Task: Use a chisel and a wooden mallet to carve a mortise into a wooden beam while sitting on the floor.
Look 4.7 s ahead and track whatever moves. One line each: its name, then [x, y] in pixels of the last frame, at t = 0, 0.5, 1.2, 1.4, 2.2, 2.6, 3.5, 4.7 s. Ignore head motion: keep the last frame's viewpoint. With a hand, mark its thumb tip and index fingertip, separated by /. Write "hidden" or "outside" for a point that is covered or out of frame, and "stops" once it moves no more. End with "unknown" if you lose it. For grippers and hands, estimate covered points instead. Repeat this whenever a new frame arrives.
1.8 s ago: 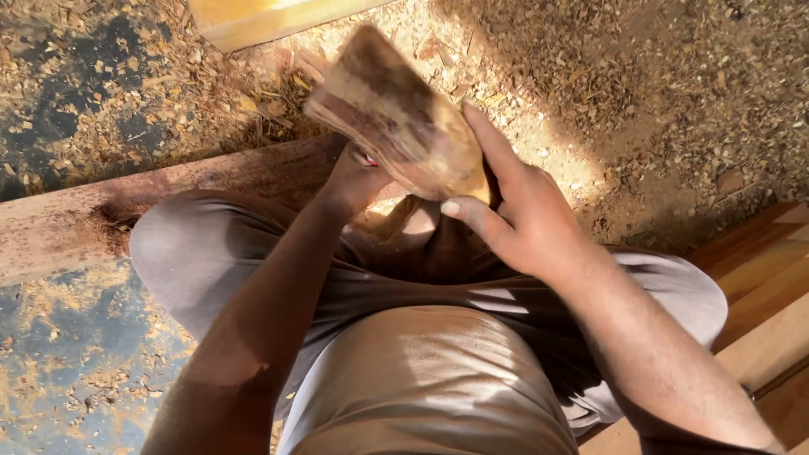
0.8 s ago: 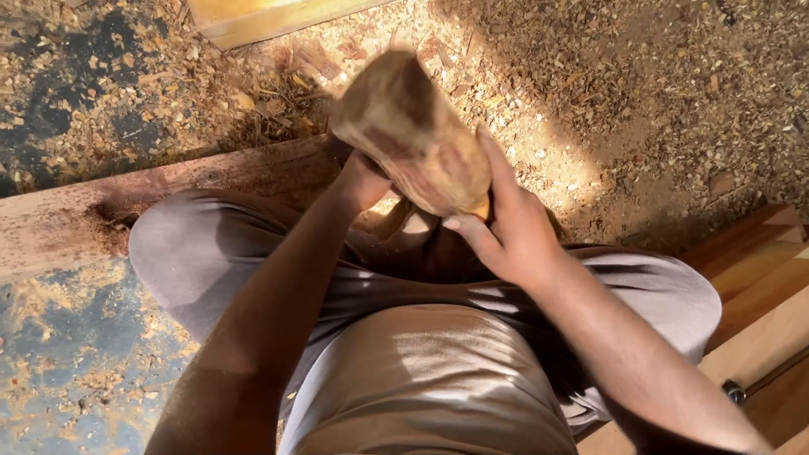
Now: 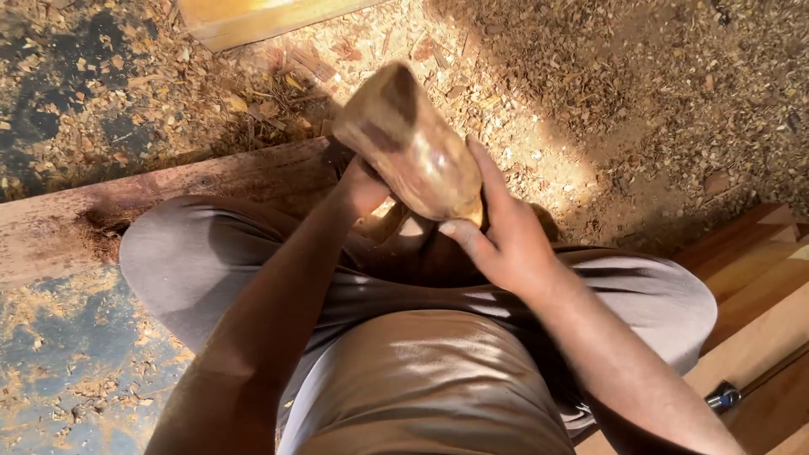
wooden mallet: [417, 152] [502, 187] [422, 143] [398, 142] [448, 153] [438, 182] stops
red-handled chisel with metal cap: [366, 143] [349, 123] hidden hidden [387, 139] [344, 122] [334, 138] [358, 145]
left hand: [416, 171]/[419, 151] [376, 132]/[370, 120] [406, 160]/[409, 140] [405, 150]/[405, 130] [396, 152]/[387, 136] [373, 125]/[352, 133] [350, 155]/[349, 137] [374, 161]/[369, 150]
right hand: [443, 223]/[470, 139] [502, 232]/[521, 197] [454, 204]/[486, 117] [434, 206]/[455, 113] [456, 209]/[475, 155] [447, 224]/[456, 202] [448, 223]/[457, 192] [443, 221]/[454, 193]

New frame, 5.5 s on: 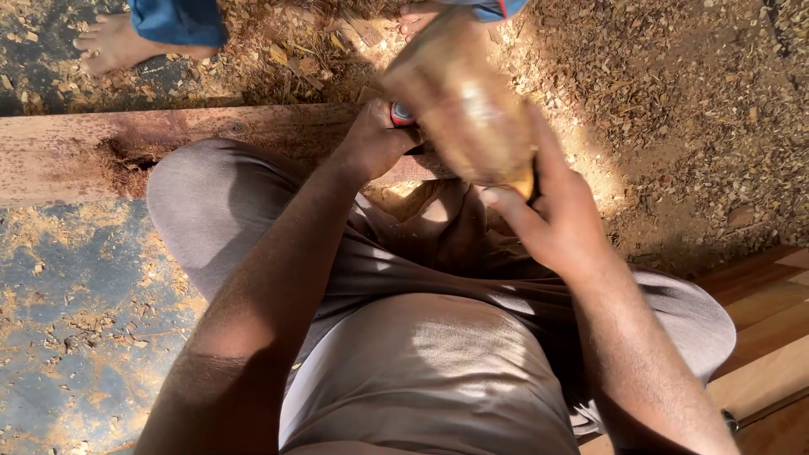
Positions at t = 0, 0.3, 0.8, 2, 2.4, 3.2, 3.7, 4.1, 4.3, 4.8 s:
wooden mallet: [468, 111] [462, 103] [439, 134] [451, 166] [465, 179] stops
red-handled chisel with metal cap: [401, 116] [399, 105] hidden [407, 171] [352, 102] [374, 118] [368, 134] [367, 122] stops
left hand: [424, 136]/[424, 120] [431, 123]/[434, 111] [433, 143]/[438, 126] [429, 158]/[433, 138] [381, 119]/[371, 90] [394, 145]/[388, 127] [393, 156]/[385, 144] [404, 132]/[383, 123] [408, 128]/[396, 117] [408, 129]/[404, 121]
right hand: [483, 189]/[535, 97] [481, 200]/[525, 101] [465, 197]/[504, 103] [469, 223]/[494, 164] [474, 222]/[500, 185] [468, 220]/[493, 178] stops

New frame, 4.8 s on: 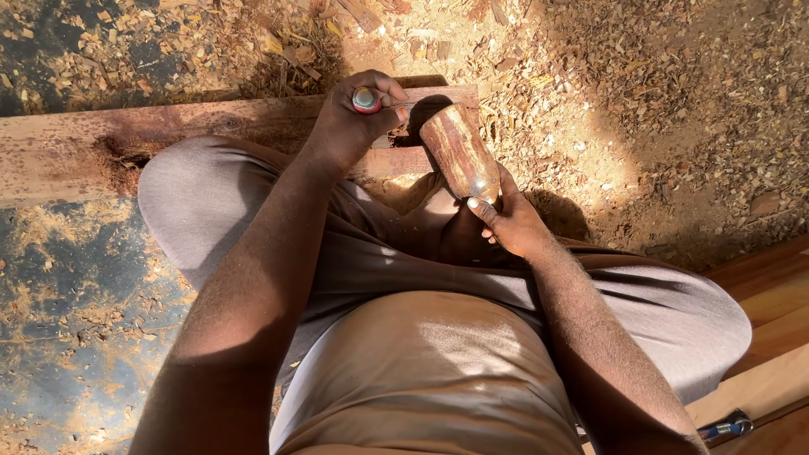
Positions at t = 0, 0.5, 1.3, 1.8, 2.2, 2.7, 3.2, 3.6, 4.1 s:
wooden mallet: [464, 162] [497, 111] [429, 120] [429, 113] [462, 157] [457, 161] [459, 162] [460, 162] [553, 84]
red-handled chisel with metal cap: [368, 105] [371, 108] hidden hidden [360, 103] [333, 64] [391, 97] stops
left hand: [408, 114]/[403, 106] [409, 119]/[408, 111] [420, 135]/[425, 113] [423, 132]/[426, 117] [390, 115]/[377, 105] [358, 51]/[343, 42] [432, 106]/[405, 114] [425, 99]/[403, 108] [424, 100]/[400, 109]
right hand: [470, 203]/[498, 163] [498, 177]/[539, 115] [460, 191]/[492, 102] [456, 197]/[490, 114] [467, 203]/[494, 160] [460, 205]/[486, 162] [459, 207]/[482, 170] [459, 208]/[483, 171] [501, 172]/[552, 113]

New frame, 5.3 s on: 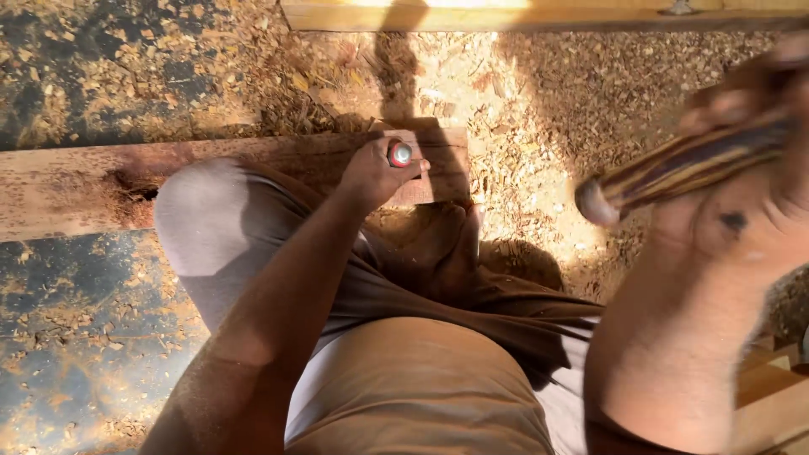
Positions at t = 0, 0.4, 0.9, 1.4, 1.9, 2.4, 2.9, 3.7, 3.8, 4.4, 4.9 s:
wooden mallet: [746, 142] [493, 135] [444, 143] [496, 214] [492, 211] [489, 209] [488, 210] [545, 194] [607, 203] [698, 276] [723, 282]
red-handled chisel with metal cap: [399, 154] [392, 148] [392, 154] [382, 140] [426, 148] [439, 205] [437, 206] [435, 196] [438, 187] [446, 177] [446, 184]
left hand: [425, 169]/[402, 154] [420, 168]/[402, 159] [417, 167]/[398, 155] [409, 140]/[400, 138] [431, 159]/[440, 148] [451, 231]/[456, 223] [452, 232]/[449, 227] [436, 208]/[446, 198] [436, 201]/[444, 194] [437, 196]/[436, 190] [445, 199]/[446, 188]
right hand: [564, 154]/[606, 104] [484, 212]/[514, 161] [487, 182]/[520, 132] [480, 245]/[486, 252] [477, 239]/[481, 237] [476, 238]/[479, 239] [475, 239]/[481, 238] [497, 244]/[533, 213] [510, 247]/[557, 213] [537, 249]/[553, 227] [532, 259]/[561, 232]

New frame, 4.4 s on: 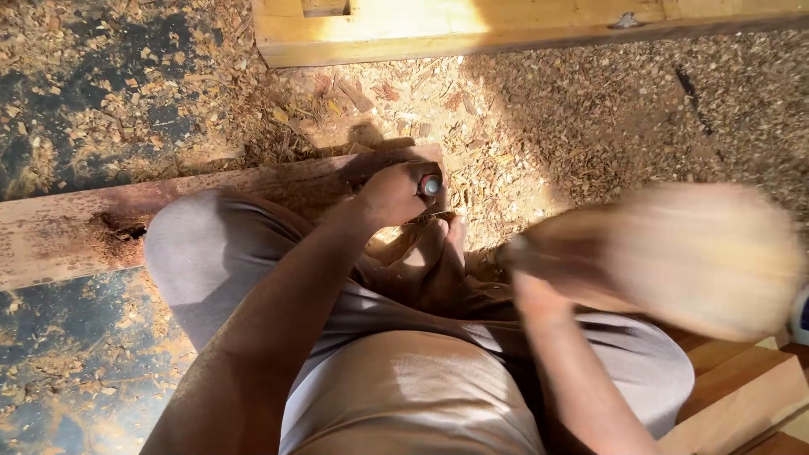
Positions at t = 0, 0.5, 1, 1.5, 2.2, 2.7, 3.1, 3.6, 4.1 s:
wooden mallet: [657, 259] [678, 261] [501, 217] [492, 237] stops
red-handled chisel with metal cap: [427, 186] [428, 193] [417, 178] [416, 149] [438, 214] [435, 214] [438, 215] [443, 217] [448, 213]
left hand: [420, 204]/[418, 198] [427, 207]/[428, 196] [431, 195]/[425, 181] [431, 151]/[428, 127] [450, 234]/[461, 229] [446, 234]/[459, 224] [439, 238]/[461, 236] [445, 242]/[467, 233] [449, 235]/[466, 230]
right hand: [516, 246]/[530, 226] [512, 255]/[537, 229] [482, 255]/[501, 237] [472, 280]/[515, 265] [712, 413]/[741, 409] [579, 443]/[631, 444] outside/[570, 444] outside/[595, 443] outside/[605, 440]

